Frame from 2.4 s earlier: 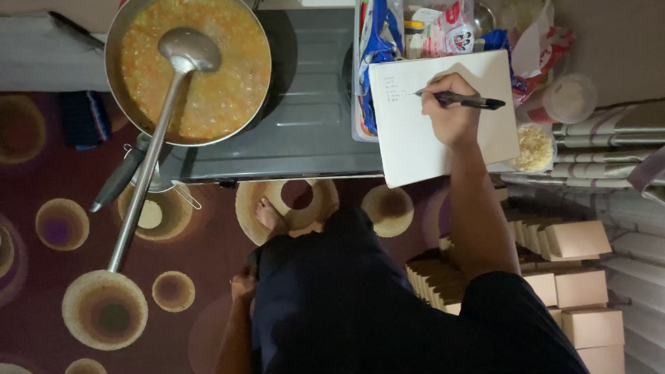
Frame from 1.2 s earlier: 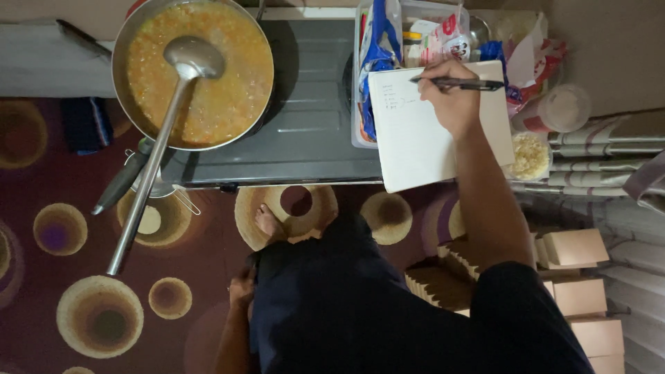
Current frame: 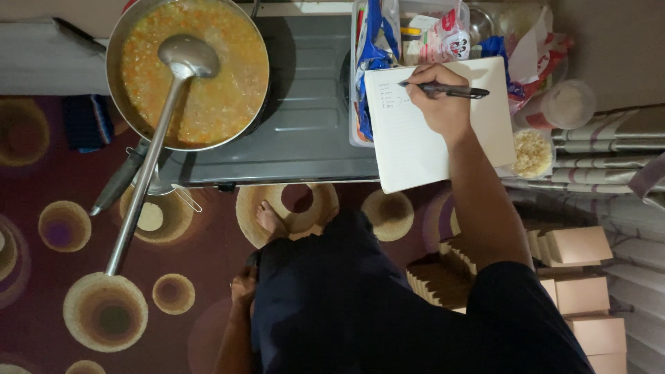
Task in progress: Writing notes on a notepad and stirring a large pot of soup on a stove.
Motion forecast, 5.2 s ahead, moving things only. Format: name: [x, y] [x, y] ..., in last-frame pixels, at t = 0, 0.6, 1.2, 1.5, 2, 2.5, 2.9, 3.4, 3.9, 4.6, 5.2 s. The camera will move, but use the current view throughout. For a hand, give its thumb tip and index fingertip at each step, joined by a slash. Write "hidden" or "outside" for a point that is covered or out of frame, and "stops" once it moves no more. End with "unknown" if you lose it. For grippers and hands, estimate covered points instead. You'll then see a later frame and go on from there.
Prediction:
black pen: [445, 89] [448, 89] [451, 89] [452, 90] [452, 89] [454, 89] [455, 87] [470, 80] [454, 96] stops
right hand: [408, 86]/[411, 81] [411, 84]/[414, 82] [415, 82]/[418, 83] [417, 83]/[419, 84] [418, 81]/[420, 84] [420, 81]/[422, 83] [420, 78]/[423, 80] [428, 84]/[440, 78] [413, 97]/[416, 89] [409, 94]/[412, 88] [411, 92]/[414, 87]

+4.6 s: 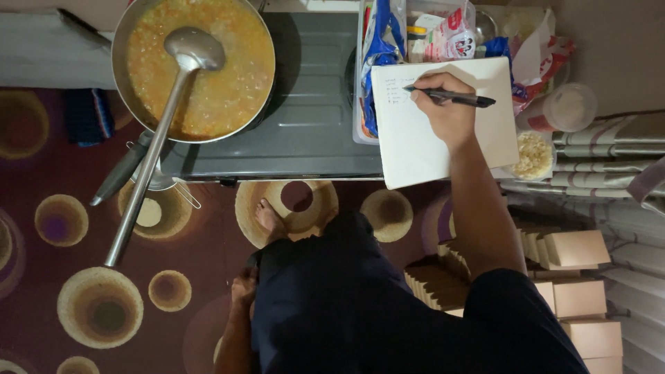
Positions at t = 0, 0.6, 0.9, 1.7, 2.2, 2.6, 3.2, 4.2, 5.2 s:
black pen: [451, 96] [453, 95] [450, 96] [454, 95] [455, 96] [474, 91] [498, 137] [447, 119] [447, 123]
left hand: [256, 263]/[255, 270] [255, 266]/[255, 270] [257, 268]/[257, 268] [256, 267]/[257, 269] [256, 266]/[258, 271] [258, 267]/[257, 269] [263, 272]/[267, 260] [262, 274]/[270, 253] [267, 277]/[272, 262]
right hand: [412, 92]/[416, 86] [414, 90]/[418, 84] [413, 91]/[416, 85] [416, 92]/[419, 89] [418, 91]/[420, 89] [433, 94]/[438, 88] [451, 129]/[463, 123] [411, 112]/[417, 106] [409, 115]/[415, 110]

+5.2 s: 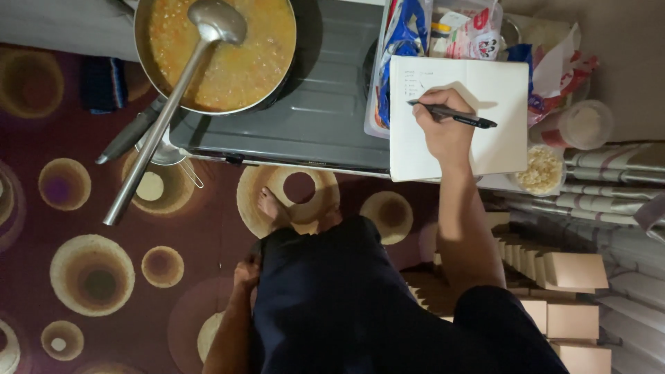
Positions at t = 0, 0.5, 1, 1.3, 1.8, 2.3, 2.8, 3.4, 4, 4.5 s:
black pen: [453, 114] [455, 113] [472, 126] [453, 118] [452, 117] [334, 193] [331, 135] [302, 139] stops
long steel ladle: [169, 105] [169, 105] [169, 105] [169, 105] [169, 105] [169, 105] [169, 105] [162, 123] [260, 134] [276, 126]
left hand: [257, 261]/[263, 246] [253, 258]/[259, 243] [253, 254]/[263, 238] [253, 258]/[262, 243] [253, 256]/[260, 242] [250, 257]/[255, 243] [250, 260]/[248, 244] [75, 216]/[101, 201] [65, 142]/[58, 118] [105, 137]/[104, 126]
right hand: [416, 104]/[422, 100] [418, 103]/[425, 98] [434, 112]/[442, 108] [418, 109]/[426, 103] [422, 107]/[426, 104] [321, 209]/[336, 197] [325, 151]/[339, 131] [228, 191]/[232, 179] [179, 162]/[196, 131] [217, 142]/[225, 133]

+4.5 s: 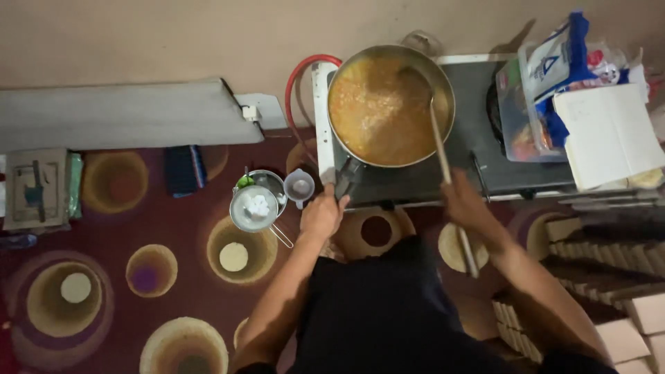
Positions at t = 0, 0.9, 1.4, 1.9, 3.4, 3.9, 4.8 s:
long steel ladle: [445, 166] [451, 149] [472, 158] [449, 146] [463, 155] [469, 164] [486, 166]
left hand: [348, 197]/[331, 190] [345, 200]/[339, 187] [331, 194]/[341, 182] [327, 195]/[339, 183] [343, 199]/[336, 185] stops
right hand: [447, 183]/[449, 174] [478, 173]/[472, 155] [490, 168]/[478, 158] [473, 183]/[467, 155] [476, 179]/[475, 156] [487, 192]/[483, 169] [514, 193]/[500, 176]

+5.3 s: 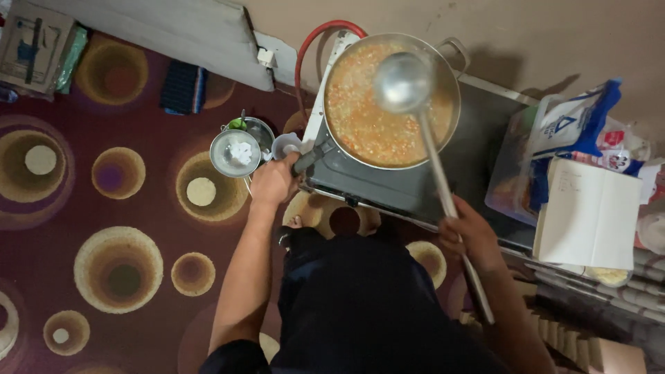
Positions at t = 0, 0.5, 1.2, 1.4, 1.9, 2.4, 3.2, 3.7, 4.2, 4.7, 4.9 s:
black pen: hidden hidden hidden hidden [438, 201] [438, 201] [472, 206] [553, 215] [651, 225] [638, 222] [638, 221]
long steel ladle: [439, 177] [442, 150] [435, 153] [425, 146] [404, 201] [391, 207] [372, 167] stops
left hand: [298, 179]/[297, 163] [300, 178]/[298, 164] [298, 178]/[298, 161] [298, 178]/[297, 162] [298, 178]/[296, 162] [299, 172]/[295, 158] [262, 206]/[271, 210] [323, 303]/[320, 300] [335, 299]/[327, 300] [342, 318]/[342, 294] [338, 300]/[330, 301]
right hand: [444, 218]/[442, 193] [434, 189]/[444, 165] [426, 191]/[438, 166] [416, 179]/[430, 152] [398, 239]/[409, 212] [376, 234]/[396, 213] [451, 220]/[466, 211] [498, 269]/[495, 268] [596, 208]/[610, 205] [591, 205]/[597, 203] [592, 205]/[597, 203]

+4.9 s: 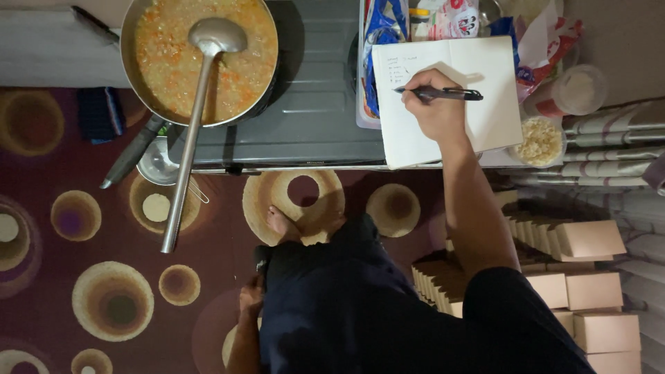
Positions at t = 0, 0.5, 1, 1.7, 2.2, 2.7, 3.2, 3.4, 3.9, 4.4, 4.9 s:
black pen: [439, 92] [441, 91] [444, 92] [448, 90] [457, 90] [456, 92] [458, 91] [461, 91] [462, 91] stops
left hand: [262, 274]/[261, 277] [261, 278]/[262, 277] [262, 277]/[262, 278] [261, 276]/[261, 278] [260, 282]/[262, 272] [264, 277]/[263, 276] [264, 278]/[263, 273] [268, 285]/[265, 272] [264, 275]/[262, 278] stops
right hand: [407, 93]/[408, 88] [408, 91]/[410, 87] [412, 90]/[413, 87] [417, 90]/[418, 85] [420, 91]/[423, 86] [419, 93]/[421, 88] [425, 90]/[427, 86] [426, 90]/[428, 87] [429, 89]/[430, 86] [433, 88]/[432, 86] [434, 88]/[434, 85]

